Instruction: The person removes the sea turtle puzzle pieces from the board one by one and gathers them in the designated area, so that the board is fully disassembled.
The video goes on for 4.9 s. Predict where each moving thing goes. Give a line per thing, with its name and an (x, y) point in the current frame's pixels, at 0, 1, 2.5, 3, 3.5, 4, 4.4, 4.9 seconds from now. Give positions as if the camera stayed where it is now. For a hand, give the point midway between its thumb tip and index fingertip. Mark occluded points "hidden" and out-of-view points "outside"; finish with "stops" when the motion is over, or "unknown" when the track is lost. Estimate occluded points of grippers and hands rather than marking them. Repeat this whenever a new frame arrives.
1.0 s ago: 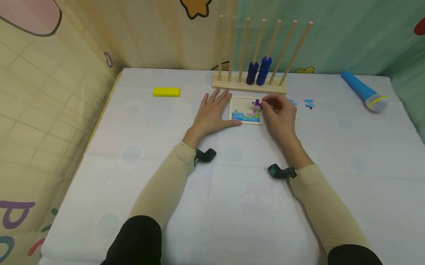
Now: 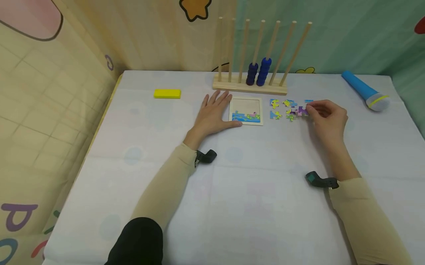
purple puzzle piece: (300, 111) (310, 115) stops
right hand: (309, 103) (316, 108) (251, 101) (244, 108) (242, 113) stops

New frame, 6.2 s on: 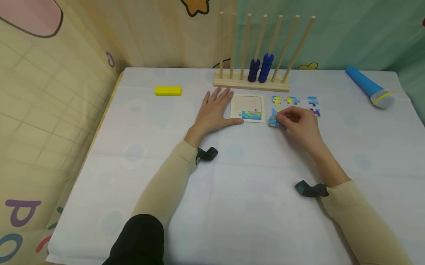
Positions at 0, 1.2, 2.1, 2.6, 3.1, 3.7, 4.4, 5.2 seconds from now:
blue and green edge puzzle piece: (247, 115) (247, 115) (247, 115) (247, 115) (245, 115) (245, 115) (244, 114) (269, 113)
right hand: (277, 115) (256, 106) (250, 112) (249, 111) (249, 111) (250, 110) (248, 111) (270, 108)

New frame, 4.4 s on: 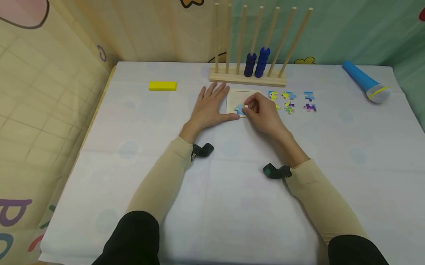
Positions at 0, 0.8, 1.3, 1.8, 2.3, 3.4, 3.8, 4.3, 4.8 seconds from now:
blue and green edge puzzle piece: (240, 110) (265, 108) (291, 121) stops
pink and blue corner puzzle piece: (252, 110) (252, 110) (252, 110) (252, 110) (252, 110) (252, 109) (253, 108) (274, 108) (309, 116)
right hand: (244, 106) (266, 103) (295, 115) (295, 112) (262, 104) (254, 110) (256, 104) (278, 103) (316, 111)

